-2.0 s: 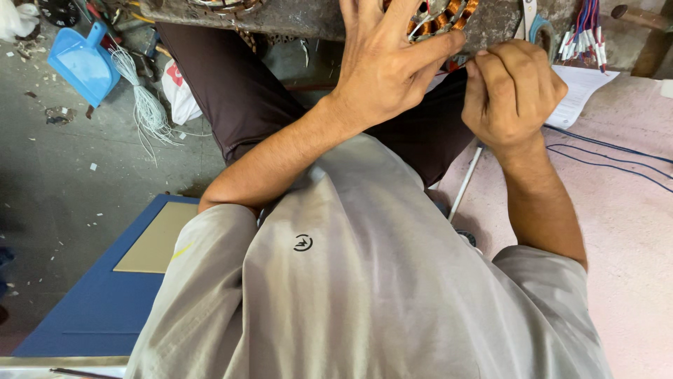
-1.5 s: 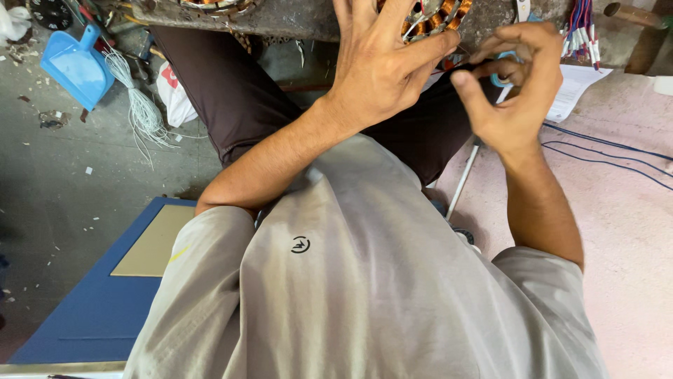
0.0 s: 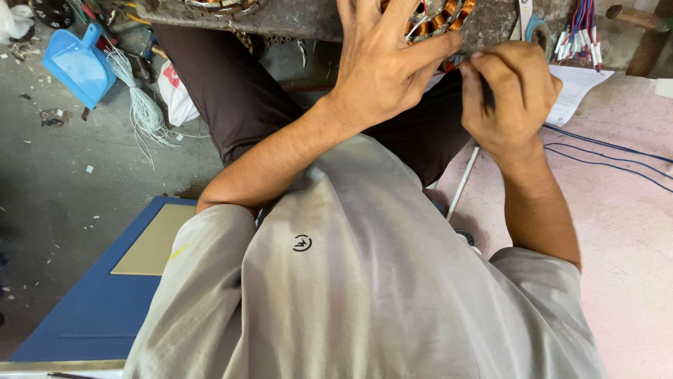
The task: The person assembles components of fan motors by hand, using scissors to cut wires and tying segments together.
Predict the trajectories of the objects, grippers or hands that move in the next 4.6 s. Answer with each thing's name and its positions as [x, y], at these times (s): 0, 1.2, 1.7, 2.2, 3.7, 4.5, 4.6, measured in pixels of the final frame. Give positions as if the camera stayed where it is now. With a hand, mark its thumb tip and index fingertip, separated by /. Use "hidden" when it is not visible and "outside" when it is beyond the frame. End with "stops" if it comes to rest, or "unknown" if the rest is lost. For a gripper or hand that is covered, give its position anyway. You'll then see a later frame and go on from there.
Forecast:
copper-wound fan stator: [431, 15] [430, 14] [431, 15] [431, 15] [412, 21] [416, 4] [416, 4]
left hand: [438, 54]/[457, 37] [451, 44]/[460, 24] [451, 43]/[453, 26] [448, 43]/[448, 29] [433, 43]/[432, 35] [429, 39]/[428, 19] [428, 41]/[431, 18]
right hand: [463, 57]/[479, 57] [473, 64]/[504, 27] [477, 26]/[481, 35] [505, 21]/[495, 55] [549, 124]/[544, 128] [440, 29]/[456, 26] [447, 24]/[458, 21]

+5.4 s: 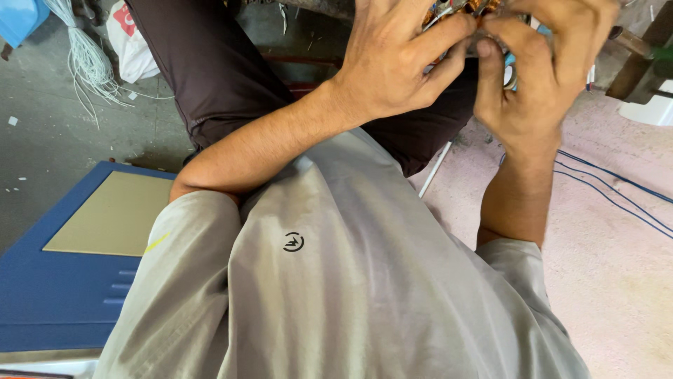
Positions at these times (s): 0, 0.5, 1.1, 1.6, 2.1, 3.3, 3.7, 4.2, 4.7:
copper-wound fan stator: [454, 8] [447, 10] [445, 12] [437, 17] [430, 21] [435, 15] stops
right hand: [484, 43]/[495, 35] [483, 16]/[489, 29] [544, 22]/[518, 43] [496, 14]/[505, 19] [534, 12]/[517, 46] [576, 27]/[545, 35] [491, 19]/[503, 14] [513, 6]/[512, 30] [489, 23]/[501, 22]

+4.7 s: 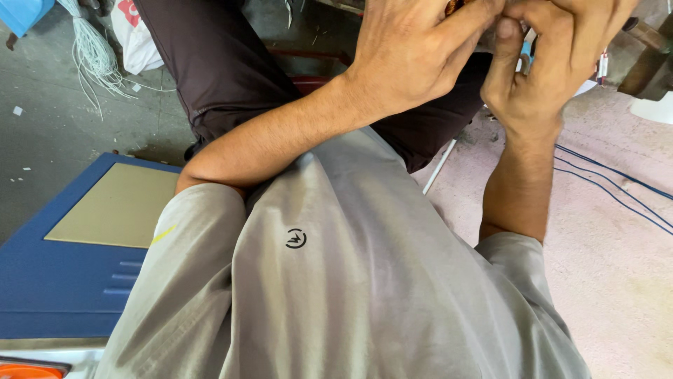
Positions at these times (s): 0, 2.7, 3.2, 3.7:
blue-handled scissors: [528, 51] [492, 112] [519, 109] [549, 49]
right hand: [506, 16]/[518, 15] [446, 158]/[458, 135] [471, 141]/[486, 122] [527, 76]/[546, 63]

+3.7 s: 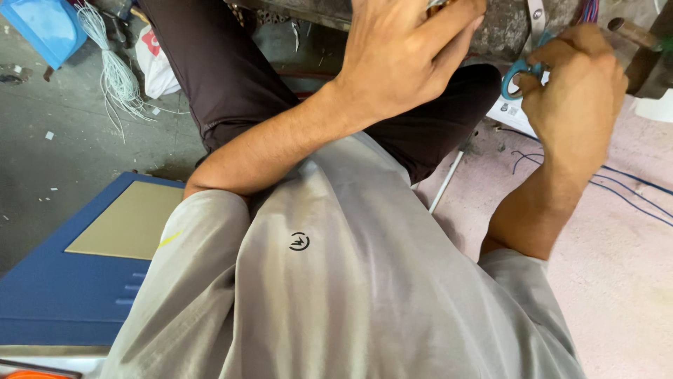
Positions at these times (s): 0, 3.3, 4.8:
blue-handled scissors: [534, 44] [604, 80] [604, 80]

